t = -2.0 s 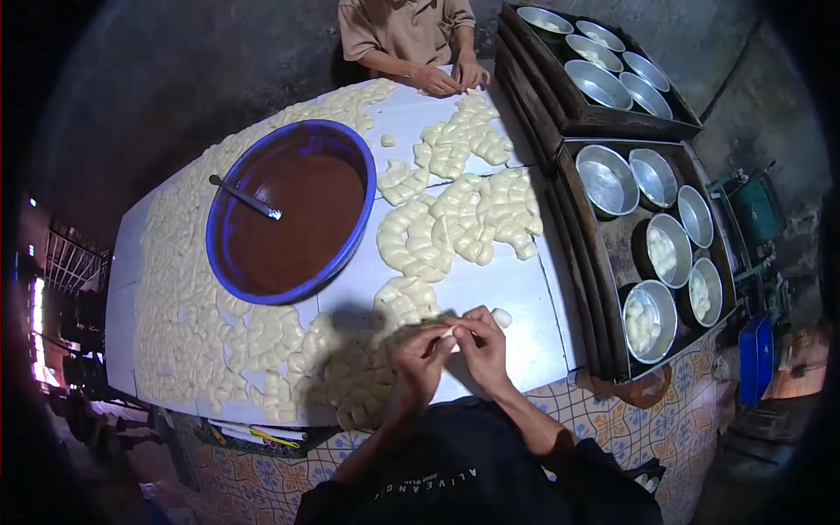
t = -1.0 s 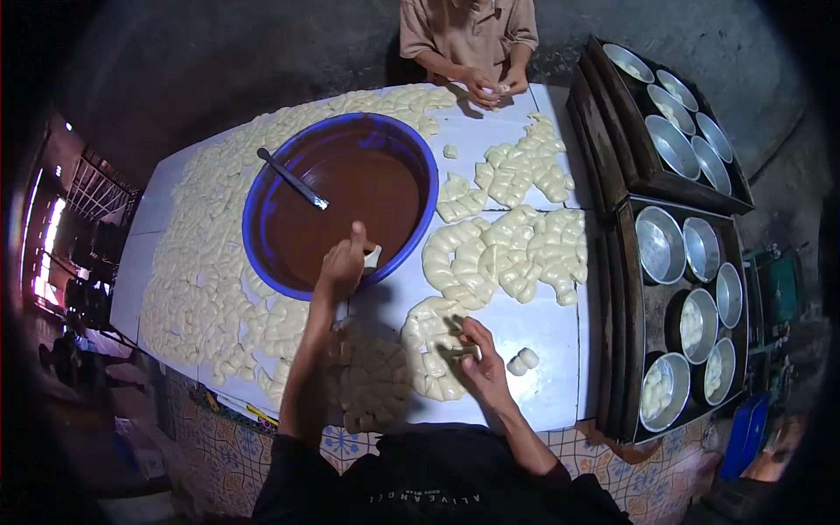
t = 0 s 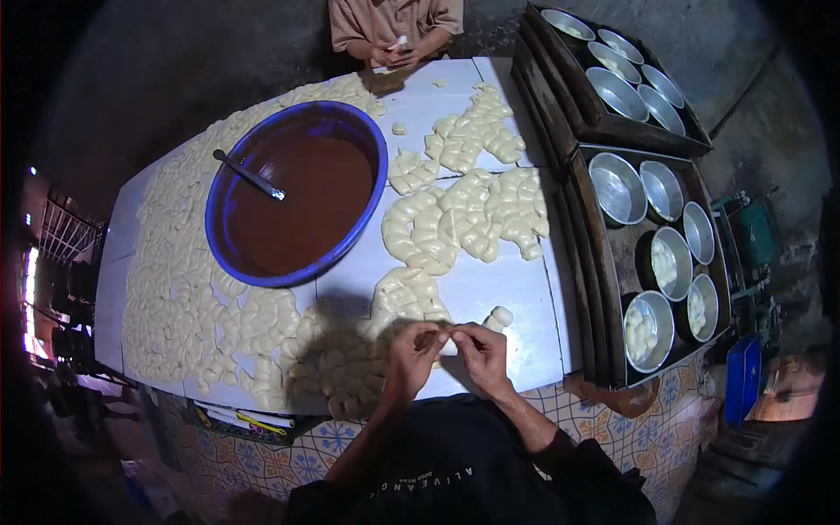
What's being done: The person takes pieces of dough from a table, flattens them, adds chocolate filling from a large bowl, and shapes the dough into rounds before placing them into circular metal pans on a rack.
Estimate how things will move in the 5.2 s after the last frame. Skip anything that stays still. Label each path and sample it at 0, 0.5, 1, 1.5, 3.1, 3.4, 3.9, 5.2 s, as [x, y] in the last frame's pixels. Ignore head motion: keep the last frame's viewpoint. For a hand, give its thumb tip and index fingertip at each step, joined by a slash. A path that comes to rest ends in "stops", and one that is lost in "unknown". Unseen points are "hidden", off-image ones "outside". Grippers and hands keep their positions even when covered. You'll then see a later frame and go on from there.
small pale dough piece: [449, 343] [507, 294] [505, 301] stops
small pale dough piece: hidden hidden [532, 247] [446, 322] [425, 299] [450, 337] [454, 346] hidden
left hand: [441, 332]/[438, 332] [435, 334]/[436, 322] [427, 331]/[428, 325] [435, 328]/[437, 309] [415, 308]/[420, 298] [446, 332]/[446, 325] [448, 334]/[441, 320] [446, 330]/[446, 316]
right hand: [447, 343]/[444, 325] [512, 303]/[511, 288] [535, 255]/[542, 249] [445, 332]/[444, 311] [435, 322]/[433, 301] [450, 324]/[445, 318] [459, 332]/[457, 312] [450, 322]/[446, 307]

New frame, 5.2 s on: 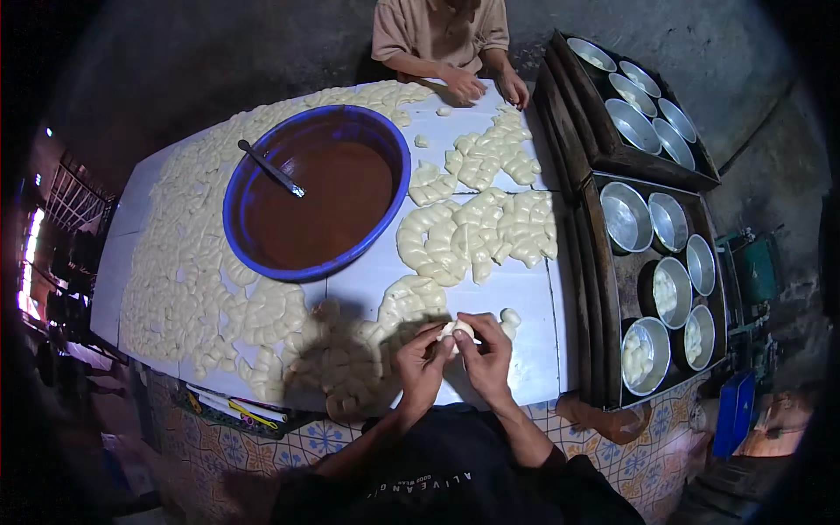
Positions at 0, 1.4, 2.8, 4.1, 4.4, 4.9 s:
small pale dough piece: [455, 332] [425, 309] [492, 320] [501, 312] stops
small pale dough piece: hidden hidden hidden [457, 309] [341, 242] [425, 309]
left hand: [452, 338]/[453, 325] [396, 295]/[415, 298] [432, 341]/[433, 330] [351, 292]/[433, 285] [342, 202]/[345, 230] [393, 284]/[420, 290]
right hand: [457, 331]/[454, 316] [430, 323]/[431, 308] [500, 324]/[491, 307] [453, 347]/[426, 297] [449, 339]/[437, 288] [446, 311]/[437, 306]

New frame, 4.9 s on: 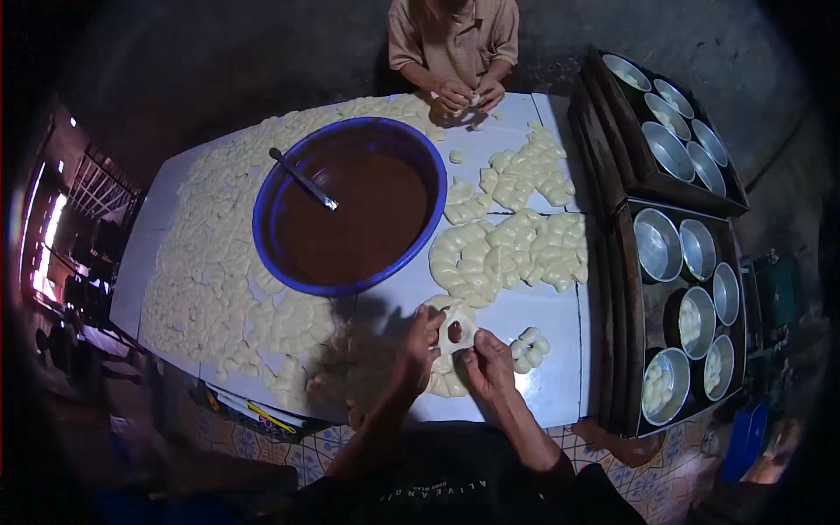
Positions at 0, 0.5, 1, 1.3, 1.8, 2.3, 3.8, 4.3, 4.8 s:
small pale dough piece: [455, 331] [475, 359] [496, 403] [539, 363] [537, 364] [535, 365] hidden hidden hidden
small pale dough piece: hidden hidden hidden hidden hidden hidden [507, 304] [568, 321] [491, 359]
left hand: [426, 306]/[451, 311] [471, 360]/[474, 356] [492, 381]/[498, 354] [492, 343]/[499, 334] [525, 319]/[528, 313] [515, 319]/[519, 315] [467, 305]/[468, 277] [482, 315]/[473, 281] [489, 356]/[494, 326]
right hand: [476, 333]/[467, 328] [478, 361]/[476, 347] [497, 396]/[493, 373] [535, 377]/[554, 354] [537, 370]/[551, 347] [519, 384]/[549, 340] [508, 301]/[511, 294] [569, 320]/[576, 308] [502, 362]/[501, 338]

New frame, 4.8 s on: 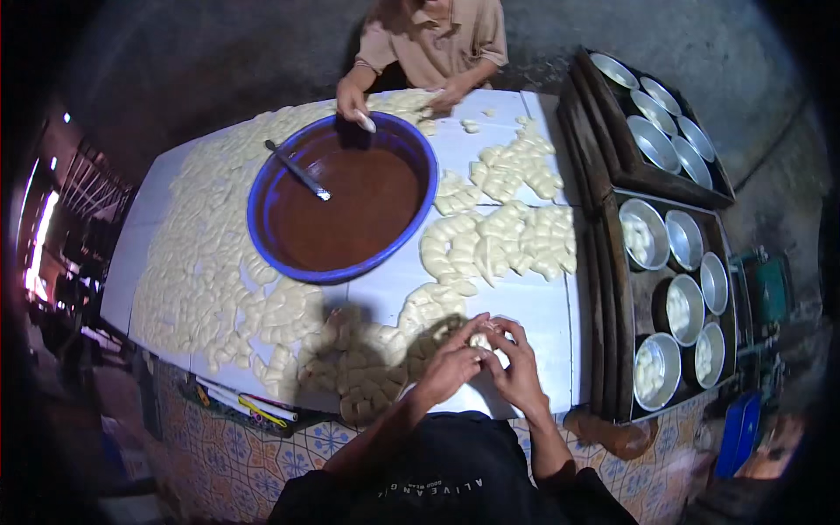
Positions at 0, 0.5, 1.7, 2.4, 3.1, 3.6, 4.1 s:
small pale dough piece: [480, 343] [456, 347] [464, 295] [490, 365] [514, 345] [533, 328] [533, 328]
tapered pale dough piece: hidden hidden hidden hidden [457, 289] [526, 344] [540, 337]
left hand: [478, 342]/[483, 314] [461, 343]/[465, 338] [451, 309]/[449, 297] [477, 362]/[474, 341] [435, 341]/[441, 341] [449, 344]/[449, 328] [410, 300]/[415, 291]
right hand: [492, 347]/[490, 323] [469, 340]/[453, 316] [467, 327]/[465, 312] [484, 355]/[489, 333] [464, 297]/[475, 270] [545, 339]/[553, 324] [560, 336]/[568, 320]

